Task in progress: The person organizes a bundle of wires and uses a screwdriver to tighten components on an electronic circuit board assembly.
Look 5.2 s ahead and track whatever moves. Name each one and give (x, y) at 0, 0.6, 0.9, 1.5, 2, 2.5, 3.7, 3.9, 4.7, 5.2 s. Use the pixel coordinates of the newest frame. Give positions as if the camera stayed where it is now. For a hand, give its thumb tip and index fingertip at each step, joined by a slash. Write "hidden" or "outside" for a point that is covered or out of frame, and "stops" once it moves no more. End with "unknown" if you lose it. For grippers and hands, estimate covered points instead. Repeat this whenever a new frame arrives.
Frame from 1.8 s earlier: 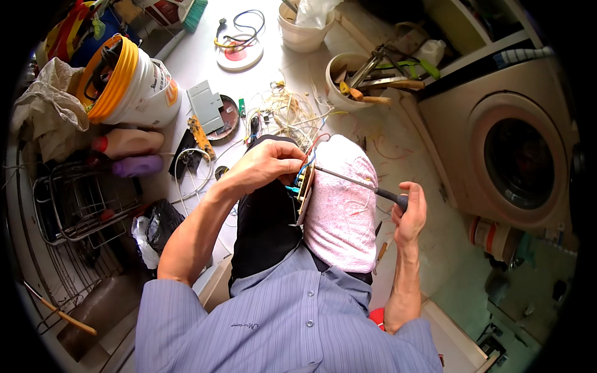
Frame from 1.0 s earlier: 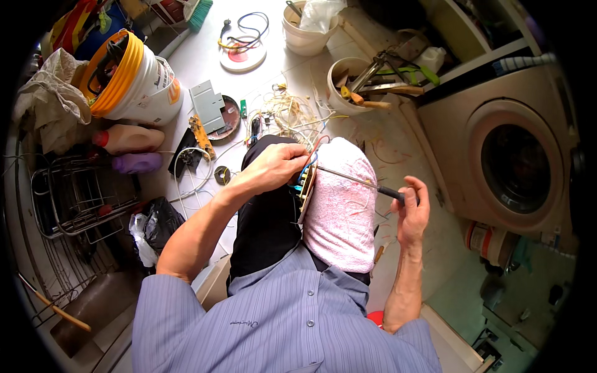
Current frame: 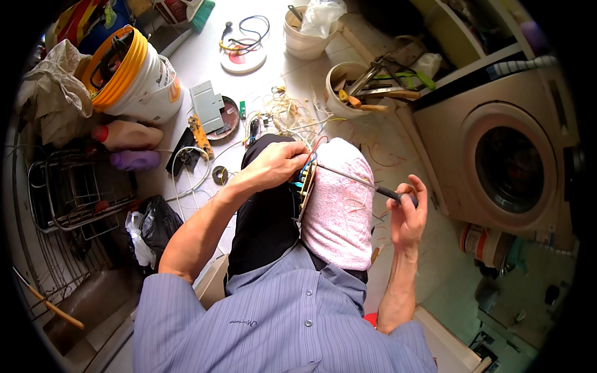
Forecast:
right hand: (413, 190)/(408, 178) (413, 183)/(407, 178) (415, 186)/(413, 173) (412, 185)/(410, 174) (422, 181)/(413, 170) (413, 184)/(413, 170) (415, 184)/(412, 172) (416, 183)/(410, 173) (422, 182)/(411, 173) (412, 183)/(408, 173)

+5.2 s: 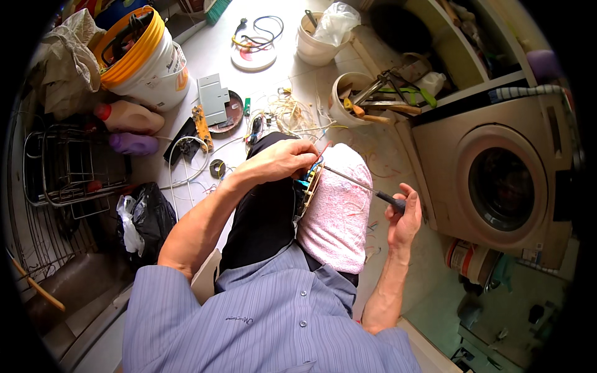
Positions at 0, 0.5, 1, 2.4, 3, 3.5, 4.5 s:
long screwdriver with black handle: (368, 188) (367, 189) (368, 187) (367, 214) (359, 223) hidden hidden
left hand: (317, 159)/(313, 166) (317, 157)/(312, 165) (315, 160)/(311, 166) (304, 161)/(308, 161) (305, 158)/(309, 157) (307, 164)/(314, 159) (315, 189)/(318, 182)
right hand: (408, 193)/(405, 184) (405, 196)/(404, 186) (405, 192)/(406, 185) (342, 173)/(337, 168) (334, 171)/(332, 169) (331, 178)/(332, 171) (332, 199)/(338, 204)

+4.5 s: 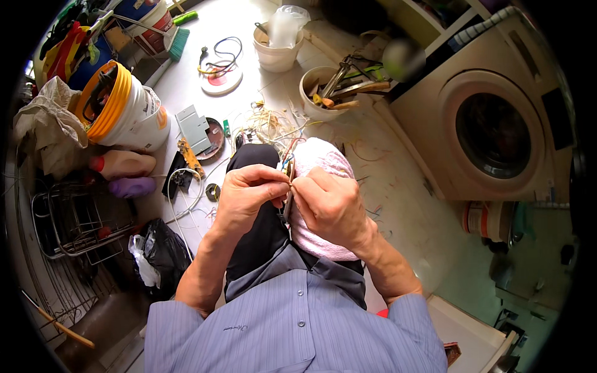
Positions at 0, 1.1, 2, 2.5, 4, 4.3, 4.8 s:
long screwdriver with black handle: hidden hidden (341, 215) (357, 208) (388, 195) (385, 179) (338, 209)
left hand: (284, 185)/(286, 178) (317, 202)/(318, 202) (338, 217)/(337, 214) (324, 210)/(324, 205) (221, 160)/(222, 158) (245, 178)/(248, 179) (283, 214)/(279, 199)
right hand: (300, 190)/(306, 193) (334, 206)/(334, 203) (345, 218)/(347, 216) (334, 208)/(336, 206) (397, 140)/(391, 141) (435, 151)/(432, 150) (358, 219)/(364, 213)

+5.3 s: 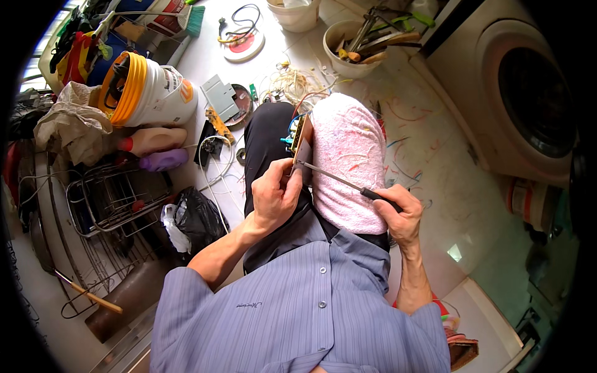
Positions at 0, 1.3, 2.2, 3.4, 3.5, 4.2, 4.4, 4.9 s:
long screwdriver with black handle: (354, 186) (352, 190) (363, 181) (366, 183) (366, 184) (372, 177) (369, 178) (365, 179)
left hand: (298, 171)/(294, 163) (304, 171)/(298, 164) (299, 160)/(296, 169) stops
right hand: (377, 204)/(378, 193) (374, 207)/(376, 197) (387, 190)/(382, 202) (409, 175)/(409, 187) (406, 178)/(410, 185) (416, 181)/(415, 172) (420, 181)/(418, 169) (417, 181)/(412, 171)

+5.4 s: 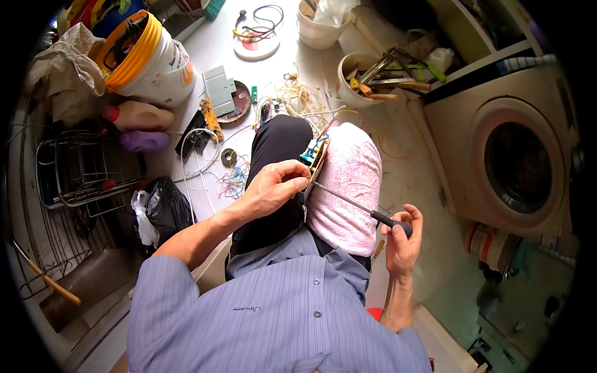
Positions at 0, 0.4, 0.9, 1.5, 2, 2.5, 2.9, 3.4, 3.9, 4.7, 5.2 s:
long screwdriver with black handle: (365, 209) (365, 206) (364, 209) (367, 207) (364, 208) (368, 207) (368, 209) (372, 208) (370, 207) (393, 206) (387, 195)
left hand: (308, 183)/(309, 182) (307, 183)/(309, 181) (310, 180)/(310, 181) (312, 172)/(302, 185) (307, 176)/(306, 181) (312, 171)/(303, 183) (313, 172)/(302, 184) (311, 172)/(305, 186) (311, 179)/(310, 184) (299, 172)/(301, 186) (301, 183)/(307, 184)
right hand: (408, 219)/(403, 208) (413, 215)/(404, 205) (405, 215)/(394, 216) (420, 209)/(398, 214) (406, 213)/(402, 208) (411, 214)/(406, 203) (411, 214)/(410, 202) (410, 222)/(422, 198) (411, 212)/(403, 204) (439, 216)/(440, 204) (360, 190)/(363, 183)

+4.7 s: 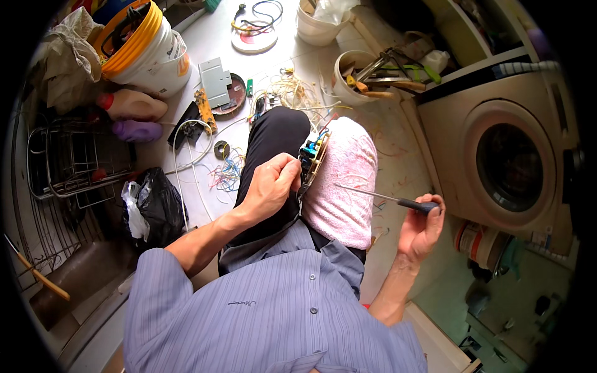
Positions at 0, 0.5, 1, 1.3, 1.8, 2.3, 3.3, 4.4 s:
long screwdriver with black handle: (389, 199) (387, 184) (338, 182) (341, 197) (342, 202) (351, 220) (349, 219) hidden
left hand: (297, 162)/(299, 177) (300, 173)/(305, 175) (296, 166)/(301, 175) (307, 163)/(312, 175) (319, 180)/(321, 181) (331, 194)/(333, 197) (341, 201)/(342, 204) (323, 215)/(325, 219)
right hand: (434, 209)/(435, 197) (362, 179)/(364, 172) (327, 174)/(328, 175) (323, 186)/(327, 183) (328, 189)/(330, 188) (337, 203)/(341, 206) (351, 205)/(351, 204) (328, 221)/(335, 220)

